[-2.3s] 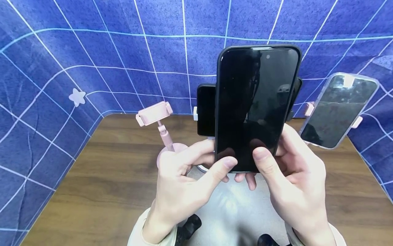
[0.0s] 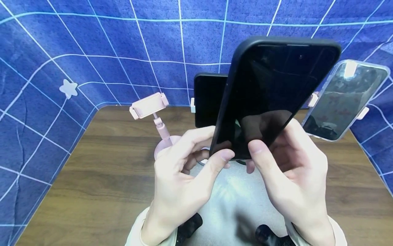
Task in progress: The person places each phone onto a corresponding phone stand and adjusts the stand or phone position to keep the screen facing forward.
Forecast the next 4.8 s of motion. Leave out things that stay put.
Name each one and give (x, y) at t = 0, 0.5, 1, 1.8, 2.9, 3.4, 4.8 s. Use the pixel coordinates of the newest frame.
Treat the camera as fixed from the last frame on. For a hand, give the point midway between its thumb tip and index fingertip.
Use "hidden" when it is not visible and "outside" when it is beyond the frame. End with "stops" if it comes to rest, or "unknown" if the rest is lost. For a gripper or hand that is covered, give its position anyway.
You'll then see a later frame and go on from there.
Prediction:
black smartphone in dark case: (267, 98) (257, 102) (239, 98) (215, 109) (173, 109) (156, 109) (146, 104)
pink phone stand: (161, 128) (161, 128) (161, 128) (161, 128) (161, 128) (161, 128) (157, 142)
left hand: (225, 143) (220, 137) (212, 130) (204, 119) (132, 114) (120, 106) (132, 108)
right hand: (250, 136) (244, 132) (241, 129) (224, 133) (181, 130) (164, 128) (155, 122)

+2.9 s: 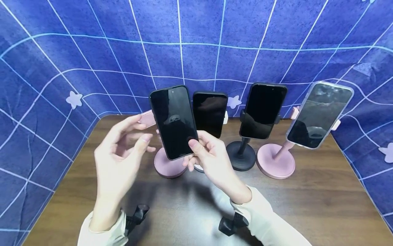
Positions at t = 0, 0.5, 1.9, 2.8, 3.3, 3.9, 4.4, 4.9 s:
black smartphone in dark case: (174, 122) (159, 122) (150, 117) (144, 122) stops
pink phone stand: (164, 150) (164, 150) (160, 151) (161, 156) stops
left hand: (140, 128) (128, 119) (138, 121) (133, 124) stops
right hand: (182, 140) (167, 139) (158, 133) (156, 123) stops

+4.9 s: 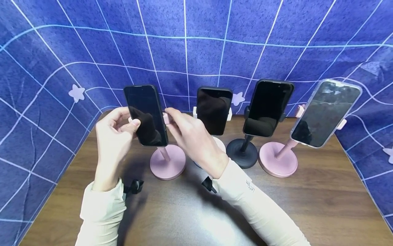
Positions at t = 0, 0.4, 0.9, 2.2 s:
right hand: (162, 116) (161, 114) (160, 109) (165, 107)

